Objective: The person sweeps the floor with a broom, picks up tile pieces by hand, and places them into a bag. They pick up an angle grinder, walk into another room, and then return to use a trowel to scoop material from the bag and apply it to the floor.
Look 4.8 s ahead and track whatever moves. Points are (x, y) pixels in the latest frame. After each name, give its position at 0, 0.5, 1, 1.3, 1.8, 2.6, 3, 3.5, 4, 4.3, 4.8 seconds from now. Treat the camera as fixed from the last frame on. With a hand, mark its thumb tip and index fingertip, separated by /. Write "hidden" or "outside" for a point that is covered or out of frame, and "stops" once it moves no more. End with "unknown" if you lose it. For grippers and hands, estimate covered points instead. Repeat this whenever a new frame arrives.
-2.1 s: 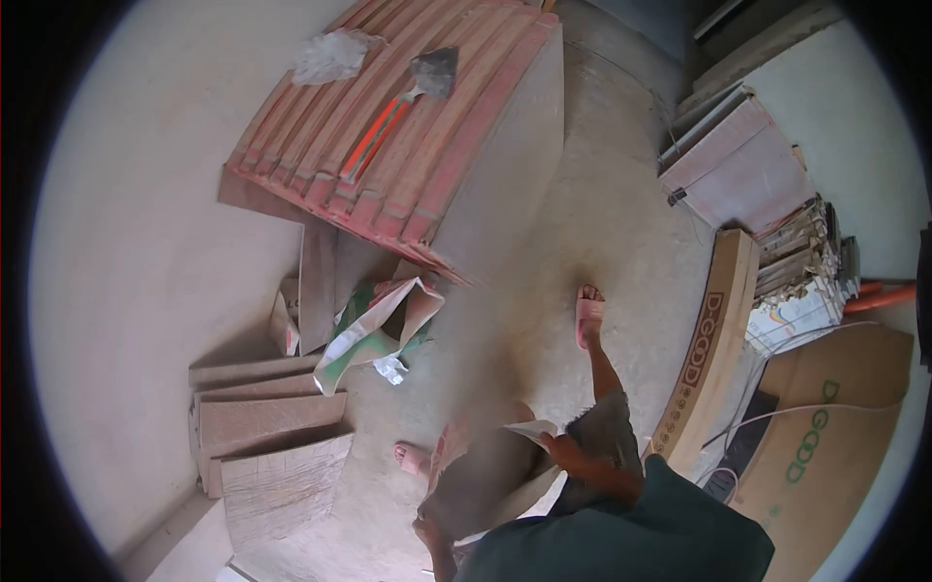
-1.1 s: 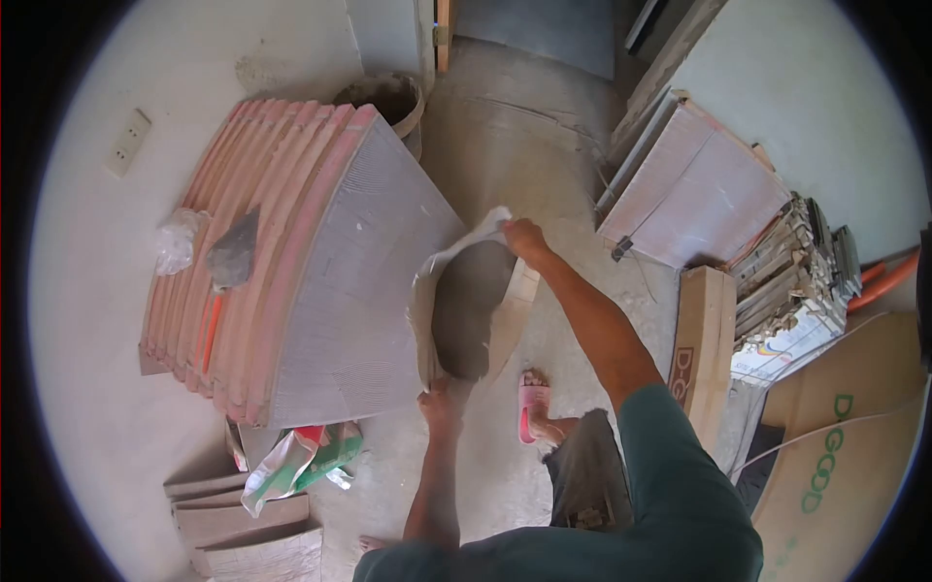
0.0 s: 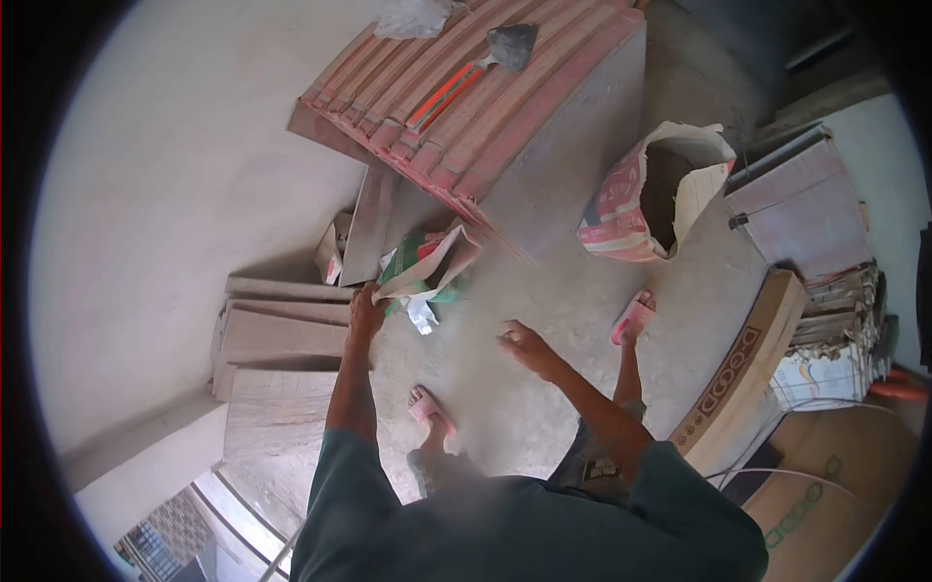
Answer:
red and white paper cement bag: (655, 196) (655, 196) (655, 196) (655, 196) (655, 196) (655, 196) (654, 200) (649, 192) (664, 178) (653, 183) (658, 164)
green and white empty bag: (427, 265) (470, 297) (571, 291) (580, 254) (715, 333) (761, 274) (677, 316) (595, 268) (660, 173) (671, 183) (679, 164)
left hand: (389, 304)/(374, 282) (462, 331)/(453, 325) (682, 304)/(679, 300) (649, 218)/(649, 161) (759, 324)/(751, 268) (788, 266)/(777, 261) (712, 322)/(702, 317) (630, 247)/(614, 240) (698, 162)/(689, 158) (704, 163)/(699, 162) (711, 145)/(704, 145)
right hand: (499, 339)/(501, 327) (476, 388)/(520, 334) (589, 335)/(591, 314) (640, 313)/(642, 302) (791, 303)/(793, 287) (803, 200)/(794, 195) (694, 230)/(685, 212) (676, 206)/(669, 186) (703, 157)/(678, 175) (695, 182)/(682, 188) (717, 122)/(715, 116)

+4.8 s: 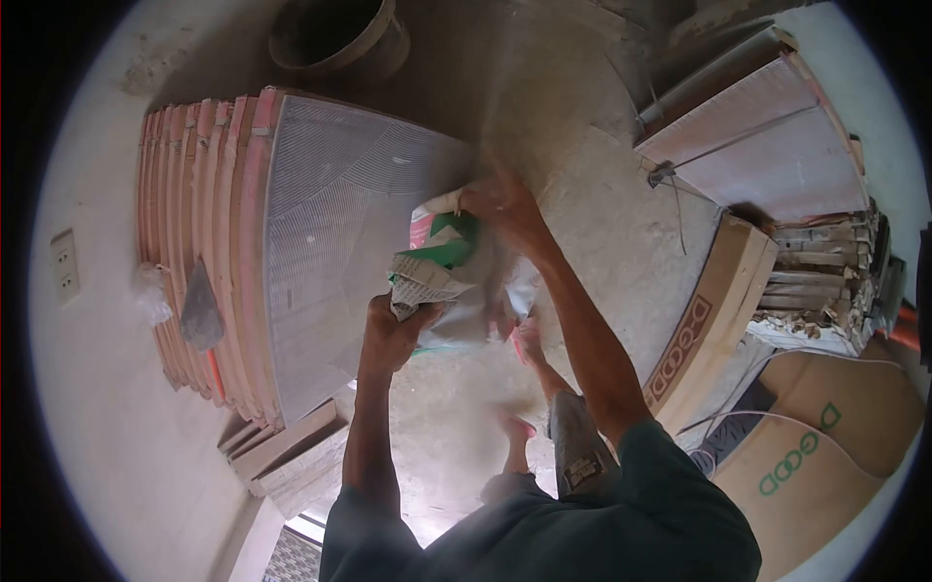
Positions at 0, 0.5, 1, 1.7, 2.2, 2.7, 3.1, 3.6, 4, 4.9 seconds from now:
red and white paper cement bag: (463, 226) (463, 247) (484, 265) stops
green and white empty bag: (444, 284) (469, 279) (459, 297) (450, 318) stops
trowel with orange handle: (208, 345) (208, 345) (208, 345) (208, 345) (209, 345) (356, 549) (363, 507) (373, 459) (429, 464) (413, 457)
crumpled clear plastic bag: (150, 292) (150, 292) (150, 292) (150, 292) (150, 292) (150, 292) (150, 292) (253, 432) (264, 401) (345, 374)
torn white cement bag scrap: (267, 377) (267, 377) (267, 377) (267, 377) (267, 377) (267, 377) (267, 377) (267, 377) (275, 380) (370, 366)
left hand: (436, 304)/(436, 292) (459, 261)/(439, 261) (431, 364)/(420, 348) (375, 552)/(378, 549) (360, 506)/(366, 496) (342, 546)/(355, 541) (462, 523)/(462, 520) (370, 474)/(368, 468) (411, 471)/(414, 465) (405, 460)/(408, 458)
right hand: (474, 200)/(479, 173) (489, 252)/(488, 220) (440, 305)/(430, 271) (216, 430)/(226, 425) (200, 369)/(212, 360) (332, 548)/(326, 535) (194, 318)/(186, 299) (258, 418)/(248, 409) (257, 393)/(256, 384) (348, 359)/(340, 354)

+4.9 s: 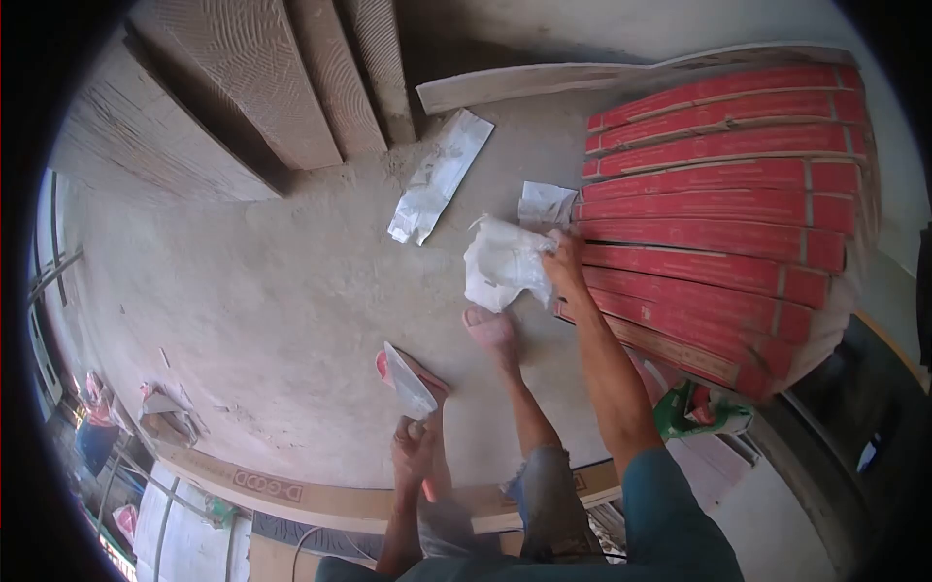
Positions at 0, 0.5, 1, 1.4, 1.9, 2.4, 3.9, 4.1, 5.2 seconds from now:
trowel with orange handle: (417, 419) (417, 211) (307, 390) (215, 536) (175, 532) (196, 518) (139, 470) (146, 464) (183, 415)
crumpled clear plastic bag: (533, 262) (505, 226) (315, 378) (201, 520) (161, 485) (142, 466) hidden (157, 456) hidden
torn white cement bag scrap: (499, 266) (485, 261) (357, 387) (231, 506) (185, 511) (161, 452) hidden hidden hidden
long silvery white wrapper: (440, 176) (465, 166) (340, 383) (253, 516) (202, 524) hidden hidden hidden hidden
small square white wrapper: (546, 204) (525, 195) (290, 329) (198, 501) hidden hidden hidden hidden hidden
white and red woven sack: (167, 416) (167, 416) (167, 416) (167, 416) (167, 416) (167, 416) (157, 446) (160, 442) (160, 431)
left hand: (432, 427)/(425, 422) (430, 224)/(419, 217) (314, 412)/(307, 405) (220, 544)/(215, 534) (178, 537)/(175, 527) (186, 517)/(192, 514) (138, 457)/(140, 458) (143, 452)/(146, 454) (176, 405)/(183, 413)
right hand: (542, 252)/(547, 236) (525, 224)/(528, 205) (335, 364)/(315, 346) (211, 509)/(206, 500) (177, 520)/(177, 512) (148, 461)/(141, 451) (146, 449)/(148, 449) (150, 446)/(153, 448) (145, 430)/(148, 433)

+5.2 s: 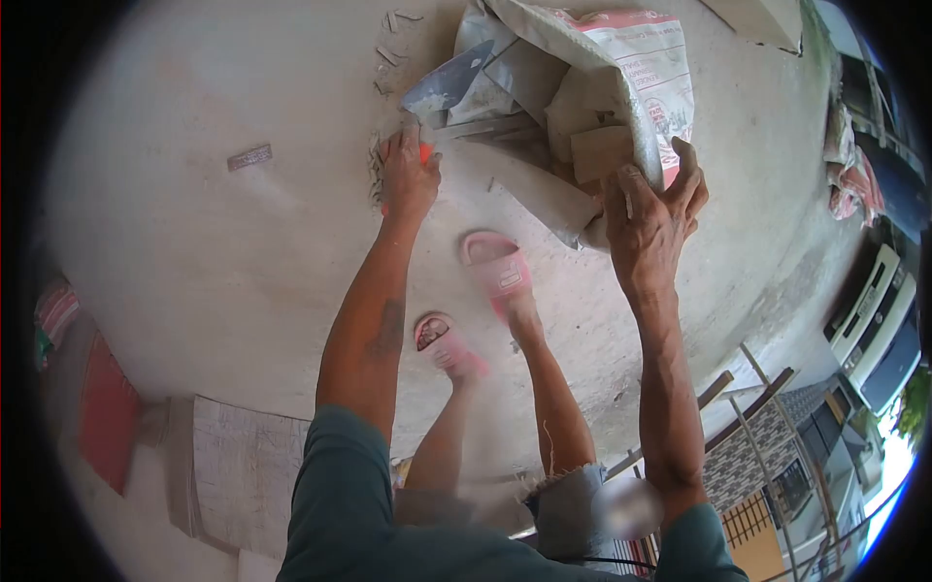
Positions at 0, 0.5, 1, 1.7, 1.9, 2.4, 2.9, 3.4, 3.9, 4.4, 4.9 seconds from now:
trowel with orange handle: (419, 116) (475, 110) (507, 93) (569, 19) (553, 24) hidden (391, 87) (534, 195) (574, 151) (432, 98) (401, 158)
white and red woven sack: (568, 116) (613, 104) (686, 100) (673, 97) (687, 108) (668, 91) (648, 109) (639, 102) (624, 91) (614, 102) (606, 110)
long narrow tile strip: (481, 128) (481, 128) (481, 128) (606, 127) (594, 136) (684, 163) (584, 126) (527, 70) (598, 91) (591, 85) (591, 85)
left hand: (431, 155)/(409, 128) (485, 164)/(452, 133) (525, 151)/(492, 128) (579, 96)/(551, 77) (550, 129)/(529, 105) unknown
right hand: (616, 191)/(620, 168) (720, 189)/(725, 121) (580, 183)/(578, 106) (741, 155)/(749, 103) (778, 179)/(783, 132) (770, 166)/(784, 97) (735, 180)/(755, 122) (713, 141)/(738, 91) (679, 111)/(703, 63) (697, 130)/(713, 79) (696, 154)/(702, 98)

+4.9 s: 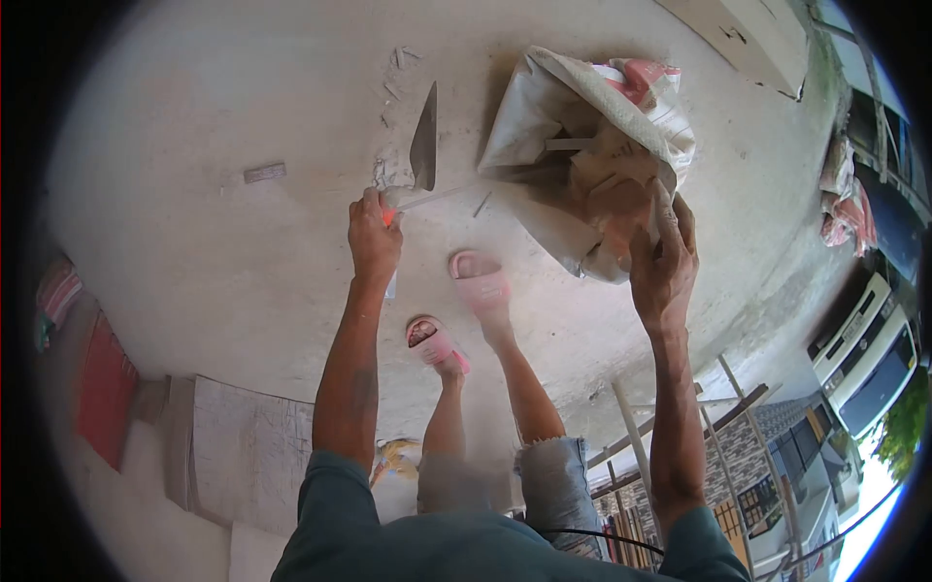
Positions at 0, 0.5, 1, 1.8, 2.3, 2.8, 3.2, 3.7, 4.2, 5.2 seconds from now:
trowel with orange handle: (403, 196) (313, 198) (173, 277) (228, 189) (148, 243) (283, 228) (298, 61) (344, 191) (485, 135) (284, 115)
white and red woven sack: (587, 160) (582, 149) (586, 158) (586, 158) (586, 158) (586, 158) (586, 158) (586, 158) (641, 169) (582, 185)
pile of small tile chips: (384, 163) (384, 163) (384, 163) (384, 163) (384, 163) (384, 163) (384, 163) (378, 197) (389, 201) (389, 201)
left hand: (399, 215)/(388, 196) (328, 232)/(314, 237) (188, 282)/(179, 283) (239, 226)/(232, 206) (165, 243)/(157, 241) (288, 254)/(276, 234) (308, 87)/(297, 72) (328, 210)/(337, 190) (458, 142)/(475, 136) (278, 144)/(277, 125)
right hand: (646, 230)/(660, 182) (603, 241)/(640, 189) (301, 315)/(293, 262) (328, 361)/(333, 338) (298, 358)/(310, 339) (319, 359)/(327, 342) (386, 355)/(385, 336) (502, 220)/(503, 231) (628, 192)/(618, 183) (365, 280)/(381, 289)

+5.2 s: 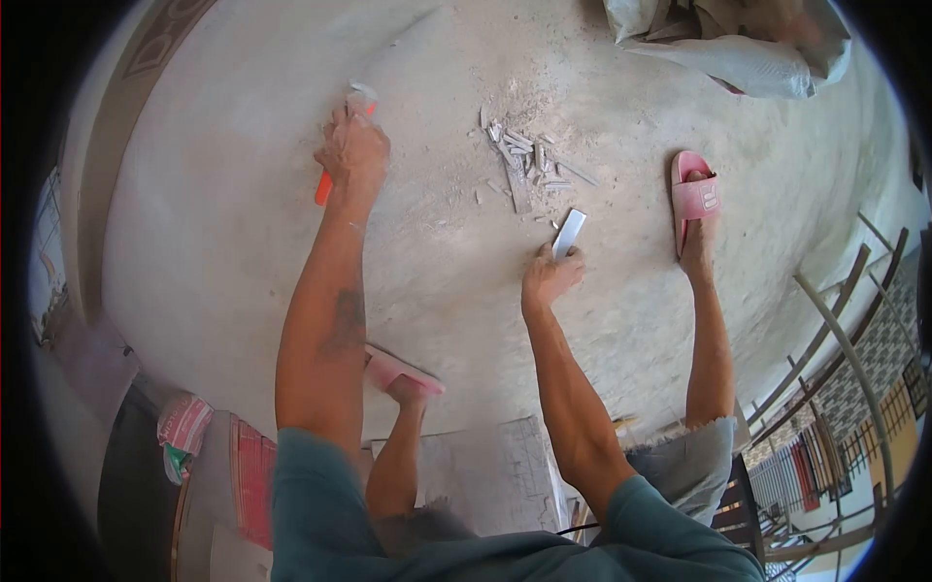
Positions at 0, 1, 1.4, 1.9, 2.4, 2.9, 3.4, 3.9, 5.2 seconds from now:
trowel with orange handle: (364, 93) (485, 237) (430, 256) (555, 200) (569, 160) (599, 55) (517, 107) (448, 136) (513, 241)
small brown tile piece: (518, 186) (518, 186) (518, 186) (544, 170) (535, 127) hidden hidden hidden hidden
small white tile piece: (568, 234) (595, 152) (593, 142) (583, 104) (568, 57) hidden hidden hidden hidden
pile of small tile chips: (533, 153) (531, 160) (543, 153) (560, 134) (569, 86) hidden hidden hidden hidden
left hand: (373, 127)/(360, 109) (515, 247)/(496, 245) (447, 262)/(455, 281) (563, 208)/(562, 225) (584, 165)/(579, 204) (626, 93)/(596, 74) (506, 148)/(506, 124) (462, 171)/(453, 156) (518, 251)/(515, 272)
right hand: (548, 247)/(570, 250) (521, 226)/(560, 176) (584, 158)/(615, 125) (566, 154)/(570, 125) (574, 101)/(584, 56) (729, 159)/(740, 131) (538, 241)/(603, 222) (575, 156)/(615, 122) (555, 205)/(586, 150)

